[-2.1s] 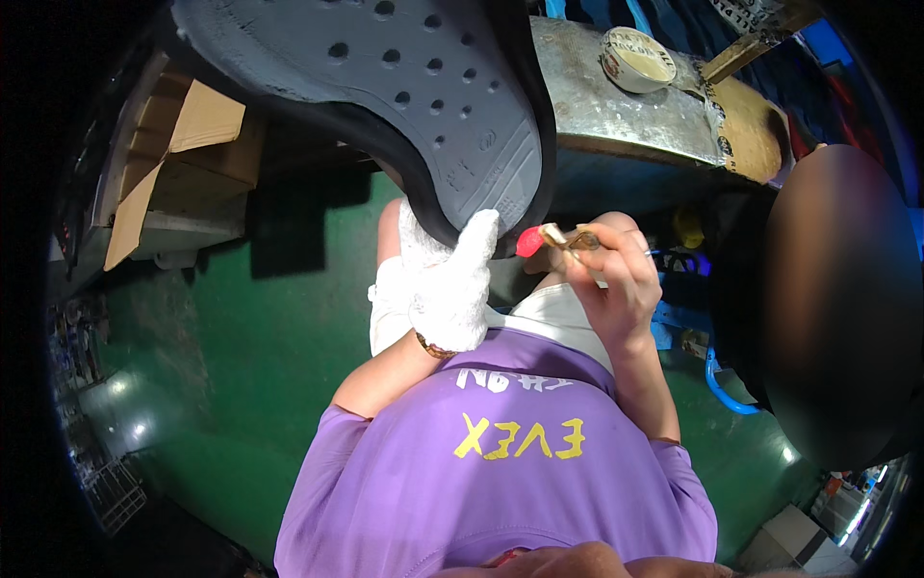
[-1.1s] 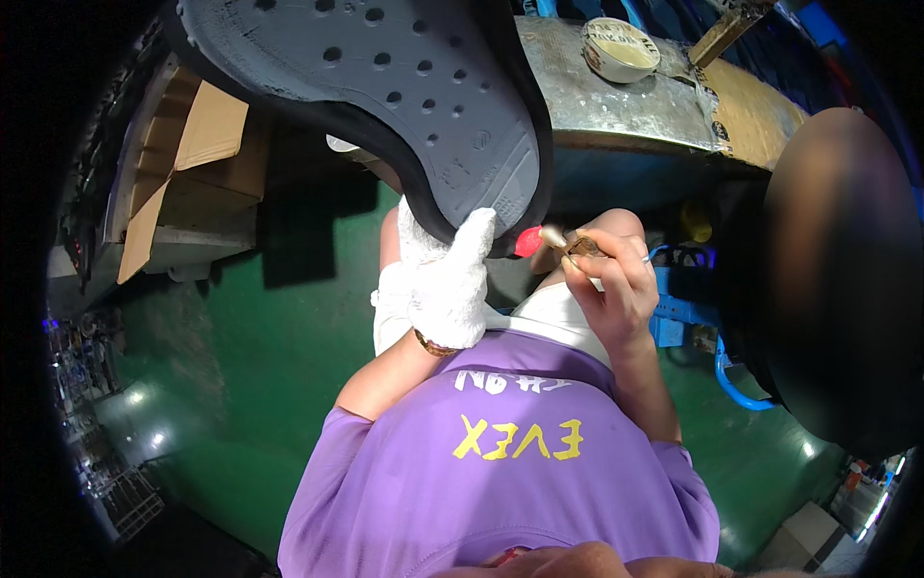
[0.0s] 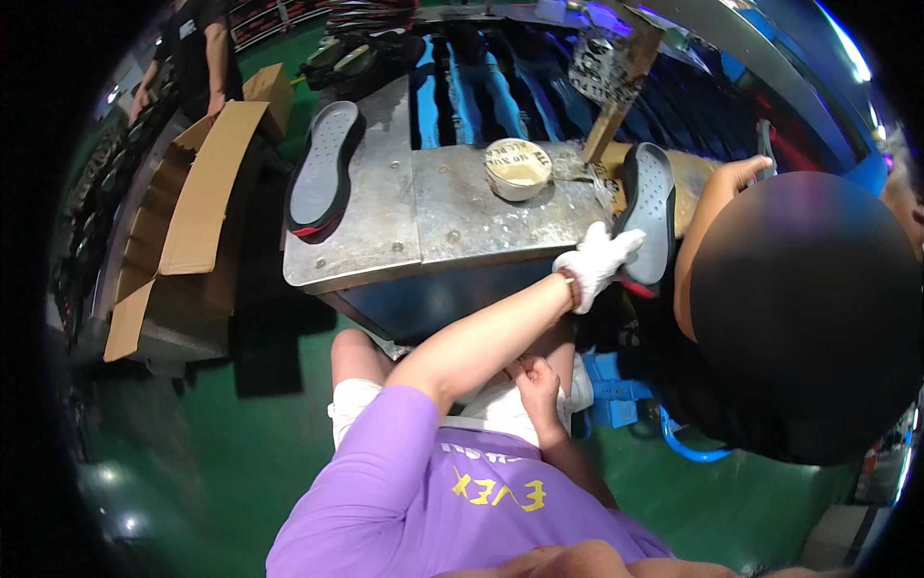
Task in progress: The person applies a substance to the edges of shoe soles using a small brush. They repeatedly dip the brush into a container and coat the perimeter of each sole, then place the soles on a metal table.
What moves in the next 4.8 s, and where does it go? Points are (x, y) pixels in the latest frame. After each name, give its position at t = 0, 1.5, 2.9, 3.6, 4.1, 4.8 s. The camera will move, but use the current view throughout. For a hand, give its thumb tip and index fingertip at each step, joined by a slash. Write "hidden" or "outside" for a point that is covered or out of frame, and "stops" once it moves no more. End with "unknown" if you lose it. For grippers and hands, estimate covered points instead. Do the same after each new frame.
gray and black shoe sole with red heel tab: (325, 168) (235, 247) (268, 266) (261, 270) (268, 264) (265, 273)
small glue brush: hidden (464, 332) (435, 332) (449, 334) (455, 327) (474, 325)
left hand: (632, 247)/(622, 245) (340, 317)/(314, 293) (378, 340)/(366, 327) (376, 343)/(348, 325) (383, 342)/(364, 325) (385, 347)/(357, 329)
right hand: (512, 363)/(516, 369) (470, 343)/(480, 343) (438, 348)/(444, 345) (454, 350)/(461, 349) (456, 342)/(465, 340) (474, 345)/(480, 342)

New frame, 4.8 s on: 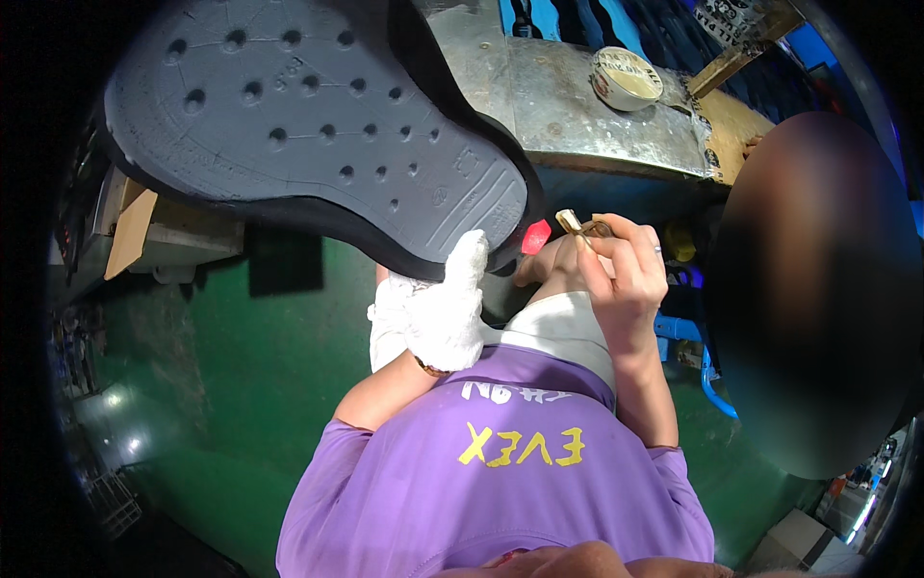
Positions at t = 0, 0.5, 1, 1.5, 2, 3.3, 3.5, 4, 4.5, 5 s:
gray and black shoe sole with red heel tab: (329, 133) (341, 128) (345, 125) (351, 126) (340, 121) (344, 129) (356, 132) (360, 119) (368, 121) (371, 115)
small glue brush: (585, 227) (550, 255) (552, 266) (584, 244) (570, 264) (558, 270) (584, 248) (564, 268) (585, 259) (583, 263)
left hand: (477, 239)/(441, 214) (477, 241)/(443, 217) (483, 241)/(444, 214) (483, 237)/(443, 210) (482, 236)/(440, 211) (492, 247)/(462, 217) (487, 253)/(462, 224) (497, 245)/(469, 215) (499, 244)/(462, 211) (504, 242)/(458, 210)
right hand: (580, 250)/(591, 247) (547, 277)/(558, 269) (551, 291)/(565, 283) (580, 267)/(594, 260) (565, 284)/(578, 280) (559, 295)/(572, 287) (578, 269)/(595, 268) (564, 296)/(577, 289) (580, 278)/(597, 277) (579, 285)/(597, 281)

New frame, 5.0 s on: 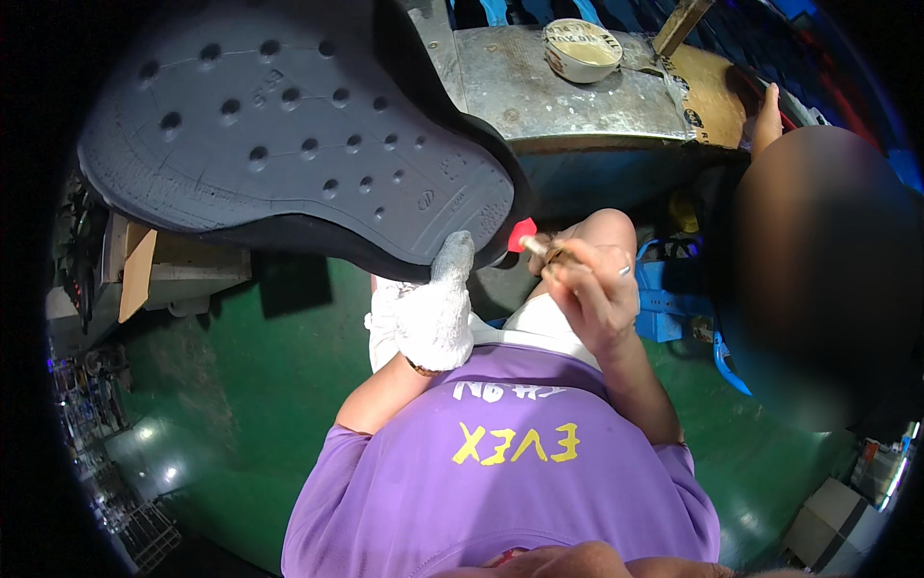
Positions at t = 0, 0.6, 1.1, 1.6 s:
gray and black shoe sole with red heel tab: (312, 144) (322, 140) (320, 129) (655, 180)
small glue brush: (549, 251) (562, 236) (535, 280) hidden
left hand: (462, 242)/(415, 217) (463, 240)/(417, 215) (464, 234)/(445, 212) (611, 239)/(614, 206)
right hand: (550, 274)/(564, 269) (560, 258)/(576, 253) (544, 295)/(560, 290) (557, 248)/(583, 220)

